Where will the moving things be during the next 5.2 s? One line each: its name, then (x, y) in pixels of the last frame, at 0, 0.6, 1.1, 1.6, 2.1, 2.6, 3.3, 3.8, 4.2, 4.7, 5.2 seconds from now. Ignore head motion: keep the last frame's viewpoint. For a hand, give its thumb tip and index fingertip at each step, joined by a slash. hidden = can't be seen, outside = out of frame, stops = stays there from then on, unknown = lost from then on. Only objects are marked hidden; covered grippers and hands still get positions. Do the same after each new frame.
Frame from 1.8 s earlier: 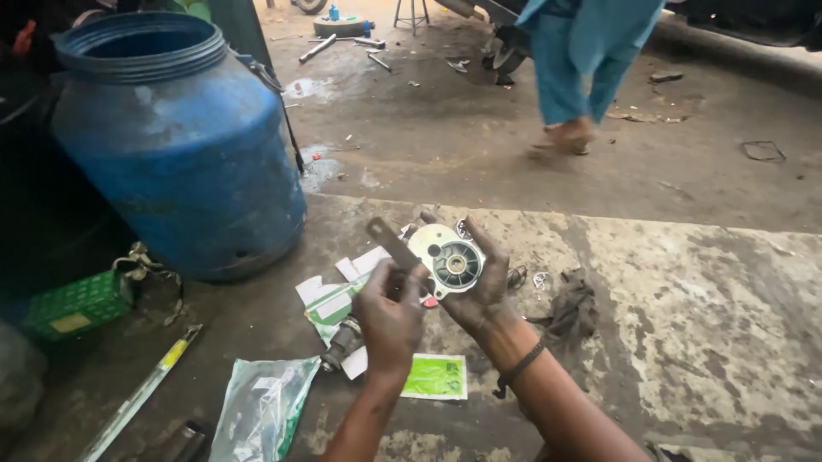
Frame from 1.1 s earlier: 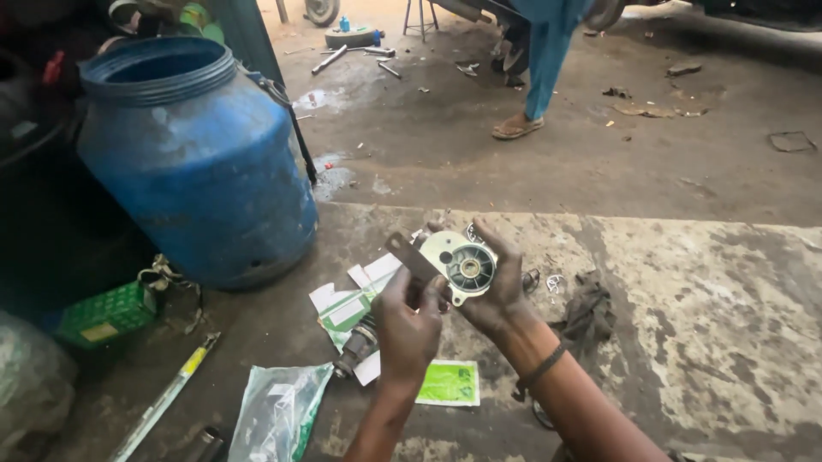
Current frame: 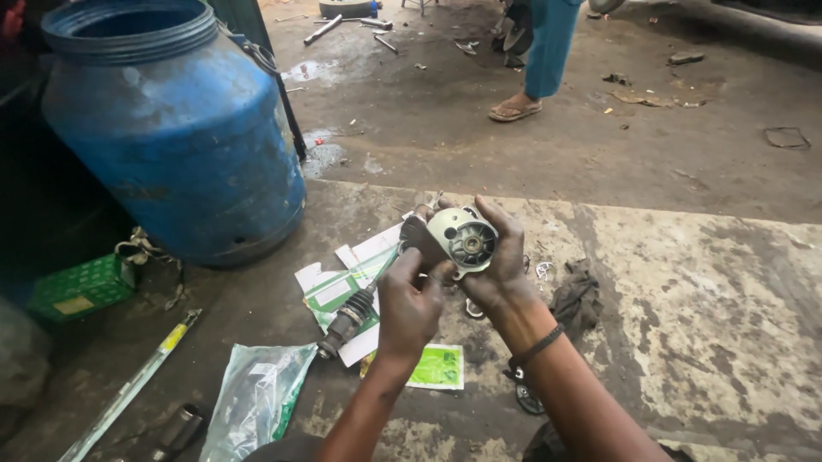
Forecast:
round silver metal end plate: (462, 240) (469, 234) (470, 231) (471, 233) (475, 230) (475, 230) (474, 232) (475, 222) (471, 222) (455, 219) (462, 234)
flat metal scraper blade: (423, 243) (421, 235) (423, 235) (428, 236) (433, 243) (410, 247) (407, 247) (411, 241) (426, 247) (376, 224) (393, 237)
left hand: (448, 263)/(443, 260) (449, 256)/(446, 251) (449, 259)/(448, 249) (451, 258)/(450, 249) (451, 262)/(447, 256) (445, 258)/(443, 242) (444, 258)/(440, 237) (446, 256)/(444, 249) (448, 262)/(446, 245) (415, 230)/(412, 231) (419, 243)/(414, 238)
right hand: (480, 199)/(443, 201) (496, 192)/(456, 191) (494, 197)/(463, 191) (496, 199)/(467, 192) (503, 198)/(474, 190) (507, 198)/(472, 189) (502, 204)/(472, 193) (543, 190)/(471, 179) (495, 200)/(476, 181) (476, 212)/(434, 184) (499, 199)/(446, 196)

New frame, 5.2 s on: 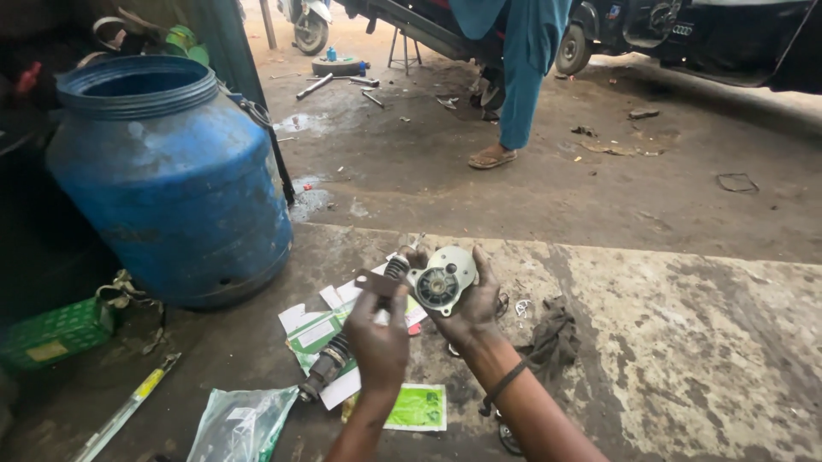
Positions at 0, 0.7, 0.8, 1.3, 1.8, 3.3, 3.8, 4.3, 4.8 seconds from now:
round silver metal end plate: (444, 280) (462, 274) (465, 275) (466, 274) (471, 278) (468, 274) (465, 276) (463, 277) (445, 280)
flat metal scraper blade: (379, 284) (437, 292) (432, 293) (436, 278) (433, 278) (434, 287) (405, 292) (404, 302) (382, 299)
left hand: (403, 289)/(399, 285) (454, 308)/(450, 302) (453, 303)/(449, 291) (453, 295)/(446, 301) (453, 291)/(447, 291) (449, 306)/(449, 302) (441, 301)/(444, 307) (435, 306)/(436, 315) (415, 301)/(415, 304)
right hand: (477, 247)/(429, 244) (494, 255)/(461, 251) (496, 257)/(465, 254) (491, 255)/(464, 254) (497, 256)/(466, 255) (497, 258)/(469, 251) (501, 256)/(471, 247) (499, 259)/(470, 248) (489, 259)/(456, 247)

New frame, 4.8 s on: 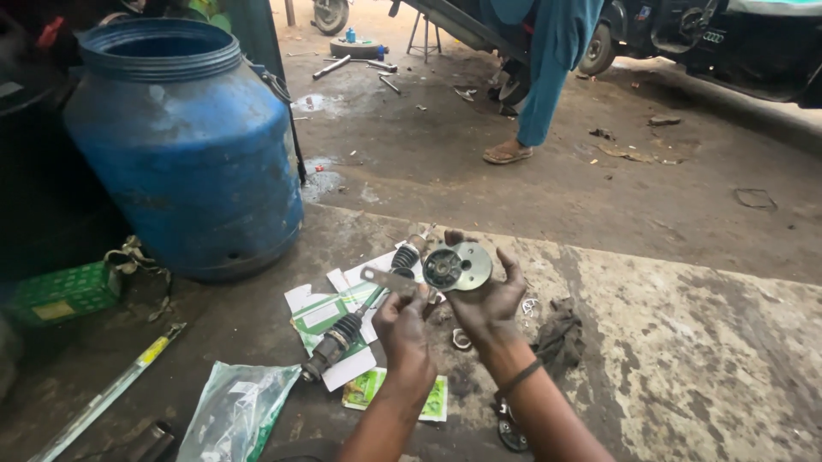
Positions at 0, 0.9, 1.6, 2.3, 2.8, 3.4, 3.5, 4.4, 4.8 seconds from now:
round silver metal end plate: (456, 267) (465, 265) (470, 262) (527, 297) (585, 297) (545, 268) (565, 273) (530, 243) (523, 238)
flat metal scraper blade: (392, 281) (404, 271) (423, 264) (447, 298) (431, 355) (415, 408) stops
dark olive rag: (560, 340) (560, 340) (560, 340) (560, 340) (560, 340) (560, 340) (552, 338) (462, 311) (478, 282)
left hand: (424, 286)/(423, 289) (429, 273)/(429, 285) (437, 274)/(437, 272) (458, 315)/(445, 319) (464, 368)/(458, 365) (602, 370)/(604, 362) (581, 338)/(583, 330) (455, 277)/(463, 270) (449, 244)/(463, 240)
right hand: (503, 249)/(470, 235) (491, 245)/(477, 236) (499, 241)/(485, 234) (541, 269)/(532, 270) (608, 273)/(601, 276) (576, 245)/(569, 247) (596, 253)/(584, 256) (555, 216)/(527, 213) (553, 214)/(532, 210)

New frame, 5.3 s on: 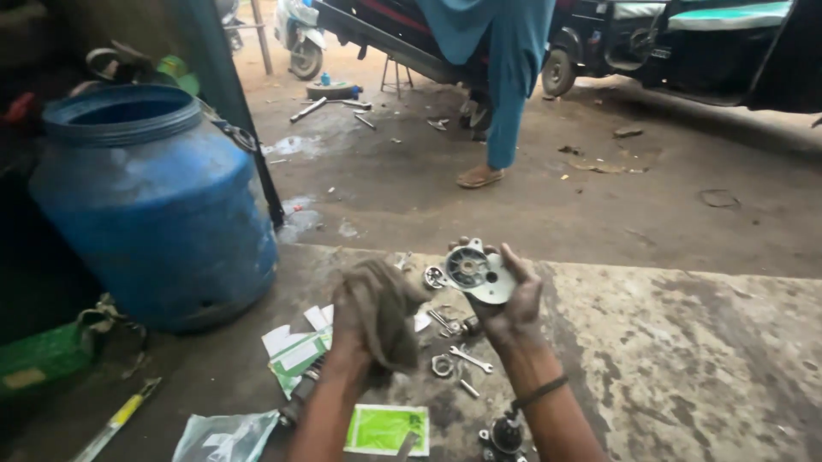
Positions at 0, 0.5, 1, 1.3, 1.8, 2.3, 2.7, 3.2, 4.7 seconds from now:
round silver metal end plate: (478, 272) (419, 284) (418, 314) (414, 331) (419, 352) (446, 345) (445, 343) (438, 376) hidden
dark olive rag: (385, 312) (424, 335) (387, 311) (421, 339) (377, 319) (455, 365) (423, 340) (453, 313) (454, 349)
left hand: (390, 280)/(399, 284) (400, 302)/(411, 293) (383, 284)/(401, 291) (414, 307)/(424, 294) (367, 286)/(378, 277) (436, 324)/(448, 304) (402, 292)/(403, 282) (470, 327)/(472, 301) (463, 296)/(462, 278)
right hand: (504, 247)/(480, 242) (474, 254)/(454, 250) (475, 253)/(453, 273) (457, 262)/(447, 284) (461, 272)/(454, 299) (478, 269)/(467, 297) (474, 259)/(459, 298) (495, 257)/(442, 299) (467, 265)/(429, 281)

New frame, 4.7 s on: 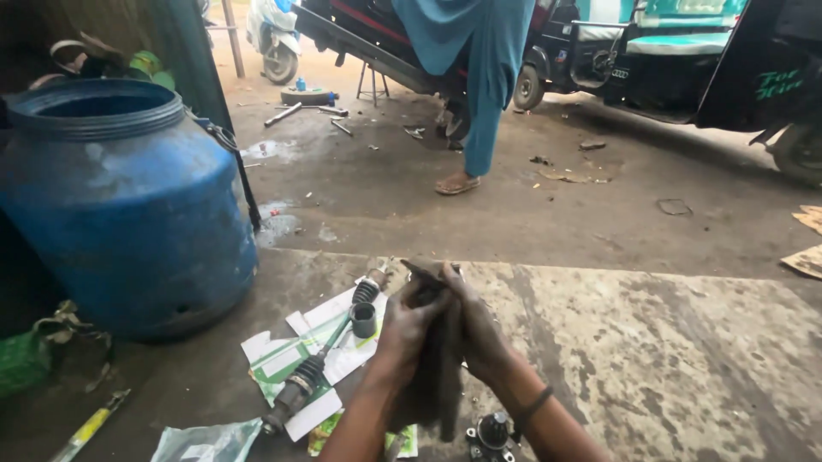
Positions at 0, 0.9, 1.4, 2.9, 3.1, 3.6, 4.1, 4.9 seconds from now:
round silver metal end plate: hidden (464, 291) (449, 281) (335, 362) (334, 367) (329, 379) stops
dark olive rag: (437, 346) (457, 320) (450, 427) (234, 314) (238, 283) (214, 273) (308, 346) (459, 400)
black and silver motor housing: (491, 438) (491, 438) (491, 438) (491, 438) (491, 438) (485, 434) (447, 324) (455, 322)
left hand: (446, 295)/(444, 277) (447, 348)/(460, 320) (445, 332)/(454, 316) (209, 290)/(207, 290) (208, 279)/(204, 264) (236, 290)/(229, 271) (277, 350)/(290, 346) (449, 385)/(451, 361)
right hand: (450, 263)/(412, 280) (484, 259)/(443, 278) (476, 275)/(431, 273) (338, 359)/(357, 342) (336, 367)/(345, 350) (472, 420)/(511, 424) (479, 308)/(473, 294) (458, 262)/(457, 272)

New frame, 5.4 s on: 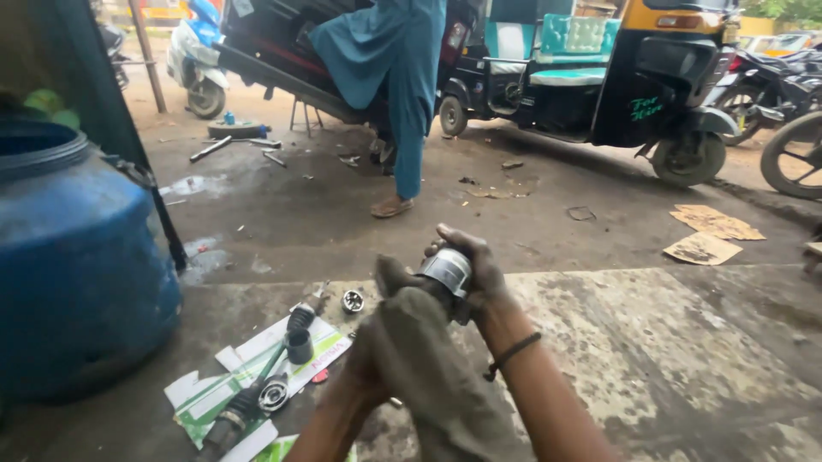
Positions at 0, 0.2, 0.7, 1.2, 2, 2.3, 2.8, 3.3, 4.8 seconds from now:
dark olive rag: (430, 366) (340, 342) (403, 343) (363, 302) (379, 335) (388, 409) outside hidden hidden
black and silver motor housing: (444, 281) (452, 282) (429, 285) (404, 300) (409, 287) (421, 283) (414, 291) (413, 300) (413, 298)
left hand: (380, 287)/(430, 297) (324, 287)/(364, 293) (395, 322)/(393, 289) (389, 288)/(401, 308) (385, 290)/(361, 273) (370, 365)/(380, 358) outside (322, 430)/(313, 432) (395, 315)/(397, 299)
right hand: (445, 227)/(444, 233) (467, 242)/(457, 247) (441, 245)/(434, 253) (422, 256)/(417, 262) (427, 249)/(421, 250) (439, 241)/(430, 247) (437, 253)/(428, 255) (428, 258)/(417, 264) (429, 255)/(418, 262)

